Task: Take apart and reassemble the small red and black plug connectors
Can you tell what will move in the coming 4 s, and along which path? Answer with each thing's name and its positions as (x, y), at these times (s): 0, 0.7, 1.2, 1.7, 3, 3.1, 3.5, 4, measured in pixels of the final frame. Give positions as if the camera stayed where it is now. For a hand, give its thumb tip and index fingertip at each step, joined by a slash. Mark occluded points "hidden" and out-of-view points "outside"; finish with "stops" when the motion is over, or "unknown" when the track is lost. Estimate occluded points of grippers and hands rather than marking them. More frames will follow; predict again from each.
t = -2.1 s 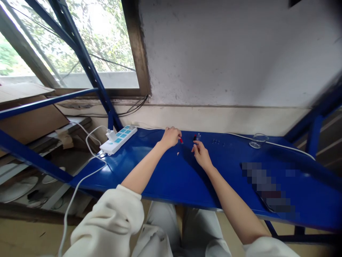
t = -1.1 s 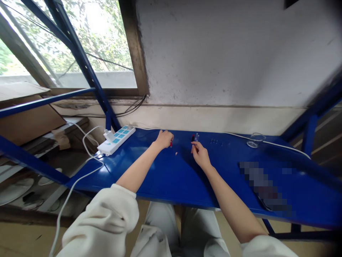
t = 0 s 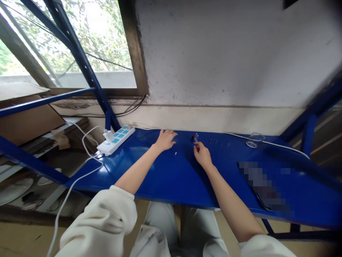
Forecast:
black plug connector: (192, 139) (192, 139) (192, 140) (185, 146) (184, 144) (184, 144) (188, 146) (184, 144)
left hand: (176, 141)/(178, 136) (191, 145)/(195, 138) (192, 141)/(193, 141) (186, 147)/(186, 146) (184, 145)/(182, 145) (183, 145)/(182, 146) (187, 146)/(185, 146) (182, 143)/(180, 144)
right hand: (196, 147)/(194, 144) (198, 150)/(198, 144) (197, 149)/(197, 144) (193, 146)/(195, 143) (199, 139)/(198, 141) (199, 139)/(198, 141) (193, 142)/(192, 144) (198, 139)/(198, 141)

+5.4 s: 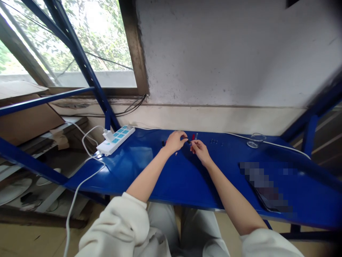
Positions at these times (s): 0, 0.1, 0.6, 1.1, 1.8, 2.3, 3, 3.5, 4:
black plug connector: (187, 141) (183, 139) (174, 144) stops
red plug connector: (193, 137) (193, 137) (193, 137) (193, 137) (193, 137) (193, 137) (192, 138) (191, 145) (185, 143)
left hand: (187, 140)/(187, 139) (183, 138)/(184, 137) (174, 141)/(175, 141) (175, 141)/(175, 141) (174, 142)/(175, 140) (187, 146)/(189, 143) (187, 150)/(190, 148) (187, 151)/(191, 141) (181, 144)/(182, 141)

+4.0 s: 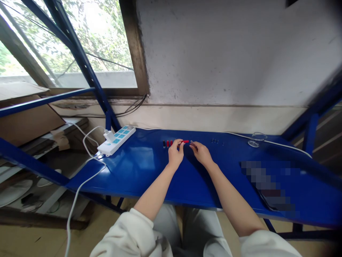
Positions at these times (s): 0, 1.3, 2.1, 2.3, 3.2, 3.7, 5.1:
left hand: (183, 143)/(183, 141) (188, 147)/(187, 145) (173, 139)/(177, 142) (174, 139)/(178, 143) (187, 149)/(187, 154) (179, 144)/(182, 146) (187, 146)/(188, 144)
right hand: (191, 146)/(189, 145) (189, 148)/(188, 146) (180, 145)/(181, 146) (181, 147)/(182, 145) (197, 148)/(194, 149) (196, 148)/(193, 149) (197, 143)/(195, 152)

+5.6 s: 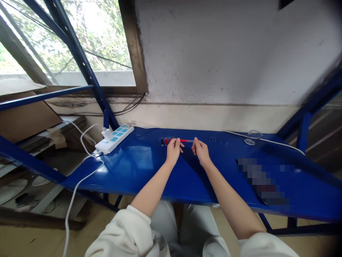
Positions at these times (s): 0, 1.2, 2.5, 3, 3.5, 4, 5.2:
black plug connector: (173, 140) (173, 140) (173, 140) (173, 140) (177, 141) (180, 141) (184, 143)
red plug connector: (183, 141) (186, 146) (193, 135) stops
left hand: (179, 139)/(181, 143) (185, 142)/(186, 143) (183, 146)/(185, 149) (180, 146)/(177, 136) (176, 145)/(173, 133) (178, 142)/(180, 139) (181, 140)/(182, 147)
right hand: (197, 138)/(195, 148) (184, 148)/(185, 150) (193, 138)/(194, 138) (194, 139)/(195, 138) (193, 143)/(193, 141) (190, 141)/(189, 144) (190, 139)/(190, 149)

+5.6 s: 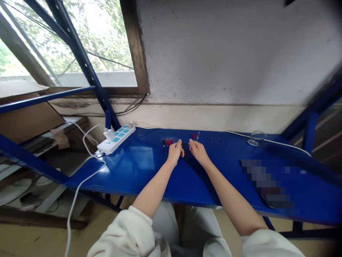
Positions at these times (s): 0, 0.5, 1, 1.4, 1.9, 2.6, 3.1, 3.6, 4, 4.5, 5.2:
red plug connector: (171, 141) (171, 141) (171, 141) (171, 141) (171, 141) (171, 141) (171, 141) (171, 141) (171, 141) (177, 142) (186, 142)
black plug connector: (185, 143) (185, 144) (184, 146) (178, 142) (184, 143) (186, 145) (198, 139) (195, 138) stops
left hand: (181, 139)/(182, 148) (180, 140)/(182, 146) (181, 140)/(182, 145) (175, 138)/(177, 142) (182, 141)/(184, 144) (184, 143)/(186, 143) (182, 147)/(185, 146) (184, 148)/(186, 149) (184, 148)/(186, 149) (176, 145)/(171, 135) (183, 142)/(184, 141)
right hand: (191, 141)/(192, 150) (189, 143)/(190, 147) (188, 147)/(188, 147) (187, 147)/(188, 149) (186, 145)/(186, 146) (184, 149)/(185, 150) (198, 142)/(200, 144) (195, 140)/(196, 141) (196, 140)/(198, 142) (196, 141)/(198, 143) (193, 139)/(191, 149)

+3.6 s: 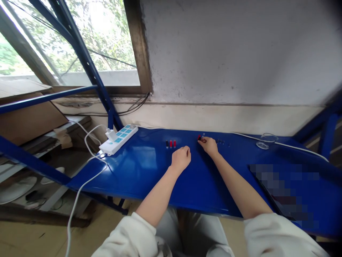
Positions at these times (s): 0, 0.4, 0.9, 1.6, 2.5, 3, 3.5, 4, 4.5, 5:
red plug connector: (175, 143) (175, 143) (181, 144) (191, 144) (189, 146) (186, 144) (192, 150) (197, 149) (199, 142) (199, 143)
left hand: (188, 151)/(190, 151) (188, 151)/(190, 152) (180, 147)/(175, 136) (188, 144)/(189, 143) (187, 142)/(187, 144) (188, 144)/(187, 145) (195, 152)/(193, 151) (199, 151)/(198, 151) (200, 144)/(199, 144) (198, 144)/(195, 139)
right hand: (199, 141)/(201, 143) (201, 142)/(203, 143) (201, 143)/(203, 145) (199, 141)/(196, 151) (194, 146)/(193, 146) (192, 151)/(193, 150) (206, 147)/(206, 146) stops

